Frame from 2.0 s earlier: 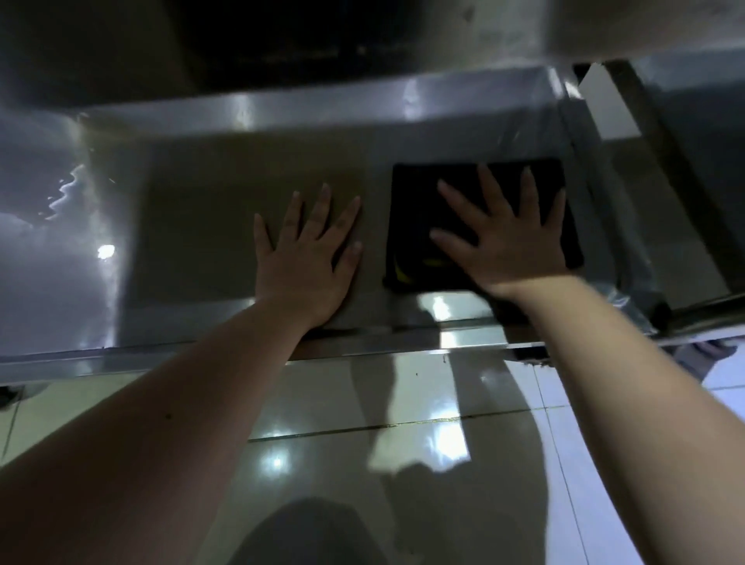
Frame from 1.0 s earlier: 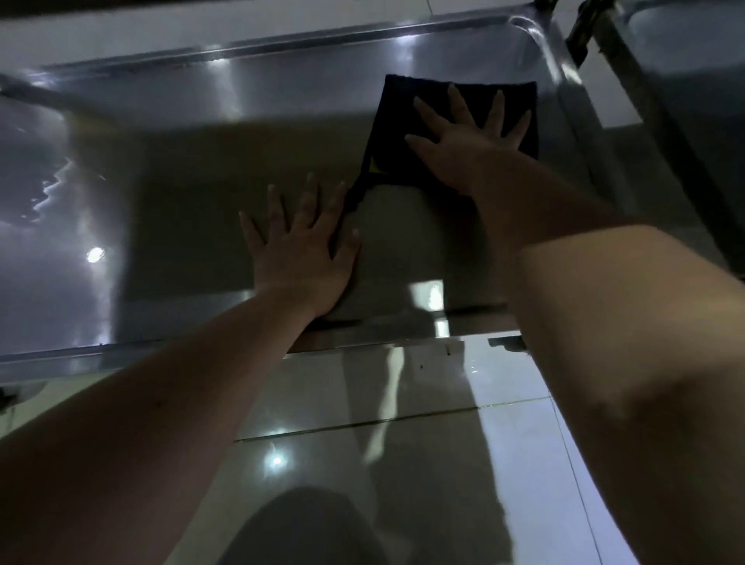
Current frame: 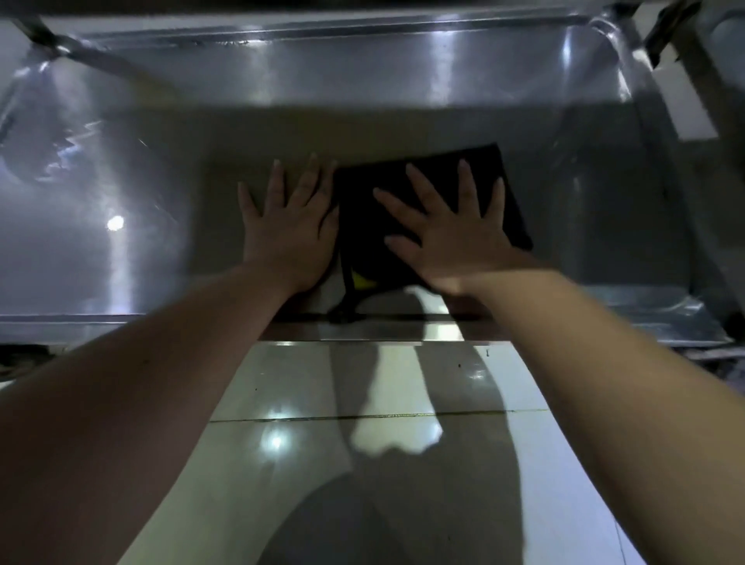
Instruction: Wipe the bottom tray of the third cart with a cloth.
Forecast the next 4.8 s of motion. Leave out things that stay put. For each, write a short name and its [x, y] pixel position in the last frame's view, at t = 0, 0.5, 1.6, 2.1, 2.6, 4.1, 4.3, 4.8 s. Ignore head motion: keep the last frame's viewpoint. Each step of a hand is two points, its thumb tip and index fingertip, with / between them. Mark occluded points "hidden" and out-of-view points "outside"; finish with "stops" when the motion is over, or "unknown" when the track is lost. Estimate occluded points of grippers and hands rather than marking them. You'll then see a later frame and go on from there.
dark folded cloth with yellow corner: [431, 221] [431, 254] [411, 266] [349, 218] [276, 279] [199, 286] [182, 224] [177, 210]
left hand: [334, 206]/[332, 161] [332, 203]/[331, 158] [334, 200]/[335, 153] [393, 220]/[368, 164] [314, 298]/[305, 230] [221, 299]/[217, 230] [204, 231]/[198, 172] [196, 225]/[198, 167]
right hand: [386, 233]/[382, 182] [383, 277]/[381, 220] [442, 206]/[450, 163] [439, 230]/[443, 191] [410, 232]/[428, 185] [284, 194]/[286, 154] [283, 207]/[291, 166] [271, 215]/[283, 170]

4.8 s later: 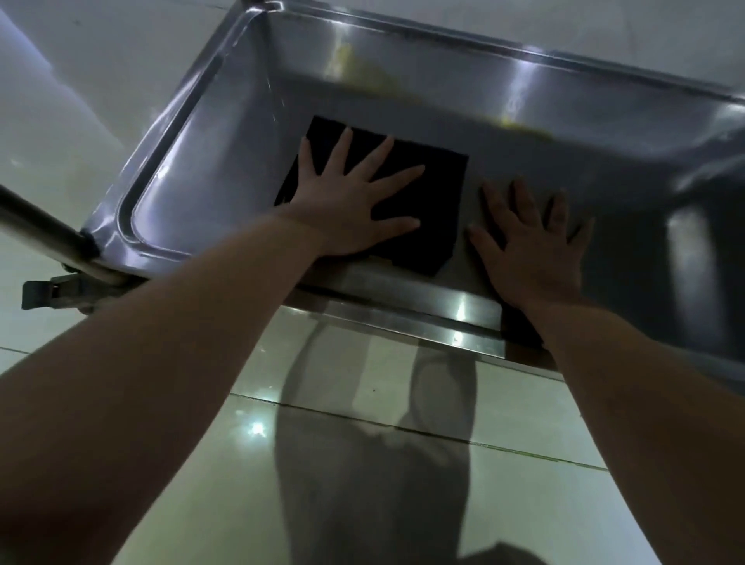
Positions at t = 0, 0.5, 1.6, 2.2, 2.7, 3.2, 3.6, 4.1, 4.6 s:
dark folded cloth with yellow corner: [377, 196] [325, 262] [253, 240] [267, 133] [205, 251] [279, 130] [273, 207] [349, 249] [345, 254]
left hand: [418, 219]/[418, 161] [361, 286]/[365, 215] [280, 266]/[285, 195] [299, 148]/[299, 94] [221, 283]/[234, 215] [315, 135]/[308, 92] [308, 222]/[308, 162] [406, 275]/[392, 203] [395, 285]/[380, 214]
right hand: [473, 226]/[488, 183] [424, 204]/[433, 164] [382, 204]/[399, 164] [358, 216]/[378, 168] [361, 221]/[381, 172] [361, 221]/[382, 172] [374, 217]/[386, 175] [536, 315]/[536, 261] [636, 339]/[644, 285]

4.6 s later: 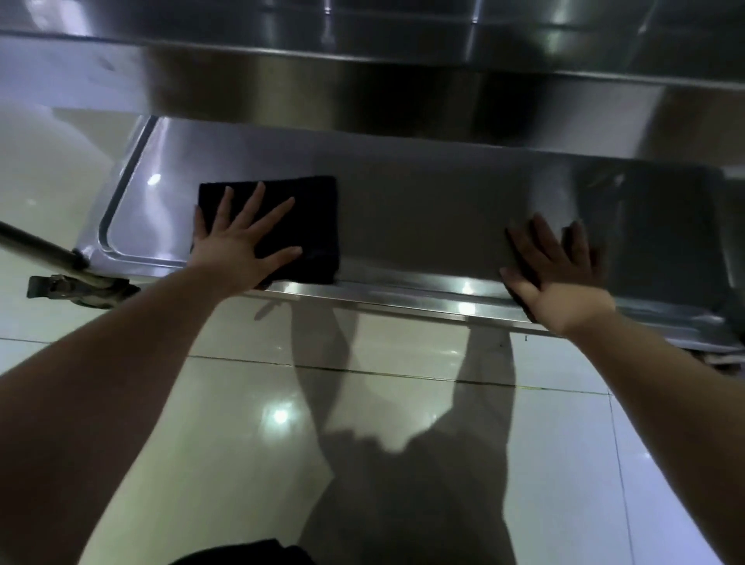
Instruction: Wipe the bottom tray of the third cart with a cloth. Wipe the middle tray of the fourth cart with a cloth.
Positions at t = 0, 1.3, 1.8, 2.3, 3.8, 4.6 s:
dark folded cloth with yellow corner: [269, 231] [606, 266] [617, 271] outside hidden hidden
left hand: [300, 247]/[288, 196] [647, 282]/[632, 237] [598, 227]/[595, 212] outside unknown
right hand: [500, 268]/[508, 226] [689, 250]/[695, 221] [671, 255]/[671, 241] outside unknown

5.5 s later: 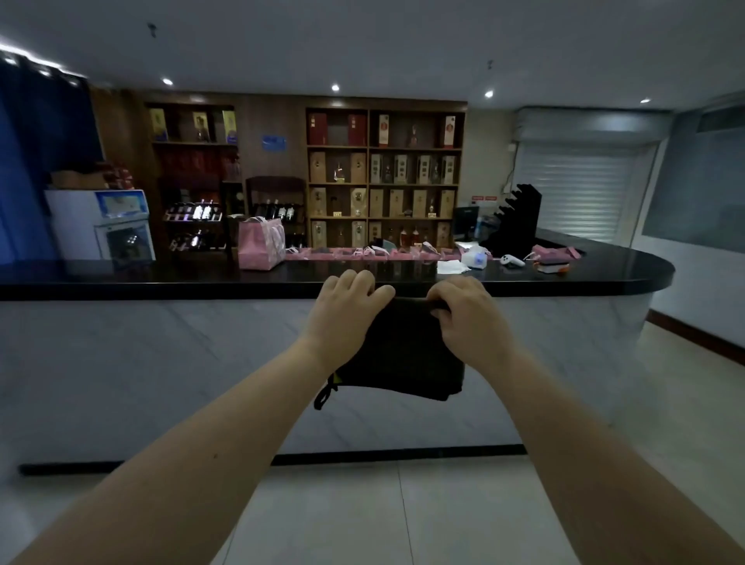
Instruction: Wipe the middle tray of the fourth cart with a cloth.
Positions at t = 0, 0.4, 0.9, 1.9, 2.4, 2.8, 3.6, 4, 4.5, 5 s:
dark folded cloth with yellow corner: [402, 346] [415, 330] [510, 302] [712, 383] [741, 489] [734, 538] outside outside outside outside
left hand: [369, 320]/[385, 296] [396, 317]/[407, 300] [501, 281]/[507, 276] [722, 365]/[732, 368] outside outside outside outside outside outside
right hand: [437, 309]/[428, 300] [441, 309]/[437, 307] [538, 286]/[534, 285] [735, 393]/[736, 387] [737, 503]/outside [717, 540]/[731, 545] outside outside outside outside

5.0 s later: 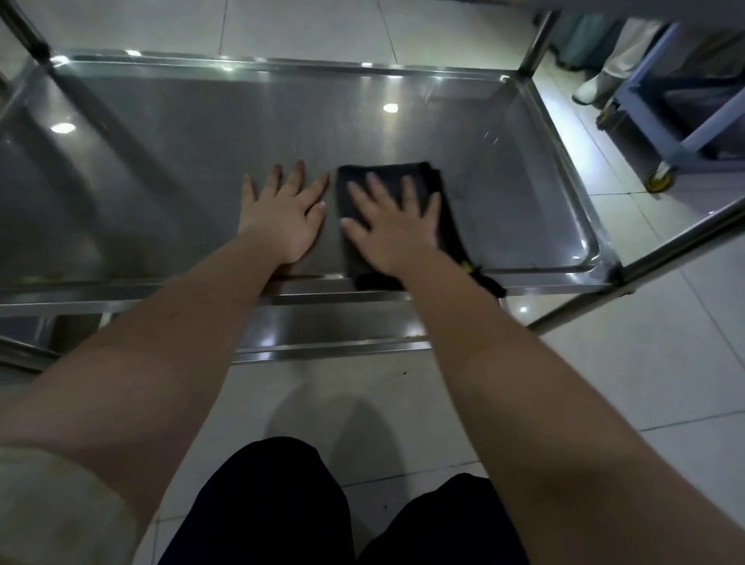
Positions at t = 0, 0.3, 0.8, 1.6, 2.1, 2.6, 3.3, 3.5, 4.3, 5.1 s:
dark folded cloth with yellow corner: [399, 226] [513, 224] [401, 242] [382, 228] [365, 225] [233, 198] [114, 225] [116, 227] [151, 242] [144, 251]
left hand: [321, 200]/[322, 170] [323, 201]/[324, 171] [322, 202]/[324, 172] [320, 184]/[322, 156] [412, 227]/[393, 186] [278, 194]/[263, 157] [168, 226]/[155, 176] [167, 227]/[151, 177] [200, 249]/[184, 195] [192, 260]/[178, 204]
right hand: [344, 220]/[355, 182] [470, 217]/[479, 183] [348, 238]/[357, 199] [341, 211]/[351, 180] [438, 223]/[441, 193] [321, 204]/[327, 170] [290, 212]/[305, 179] [233, 220]/[242, 185] stops

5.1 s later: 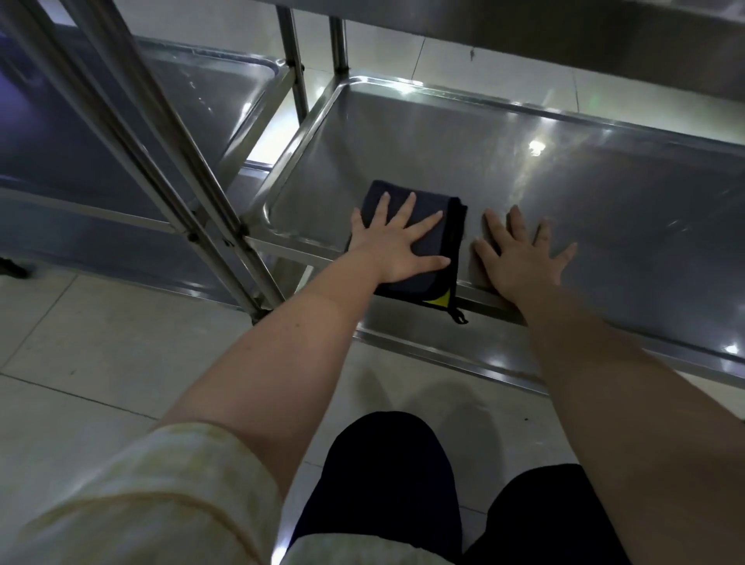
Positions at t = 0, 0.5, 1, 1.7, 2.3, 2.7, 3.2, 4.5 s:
dark folded cloth with yellow corner: [406, 245] [377, 233] [425, 239] [395, 228] [510, 267] [633, 297] [646, 301] [666, 312]
left hand: [447, 263]/[439, 213] [424, 243]/[408, 196] [474, 253]/[454, 204] [448, 243]/[424, 193] [568, 296]/[546, 235] [702, 334]/[672, 266] [587, 256]/[592, 225] [605, 261]/[605, 232]
right hand: [476, 240]/[489, 211] [475, 238]/[487, 210] [553, 269]/[560, 235] [557, 266]/[558, 236] [667, 302]/[685, 270] [714, 294]/[709, 270] [591, 277]/[599, 244] [614, 283]/[631, 254]

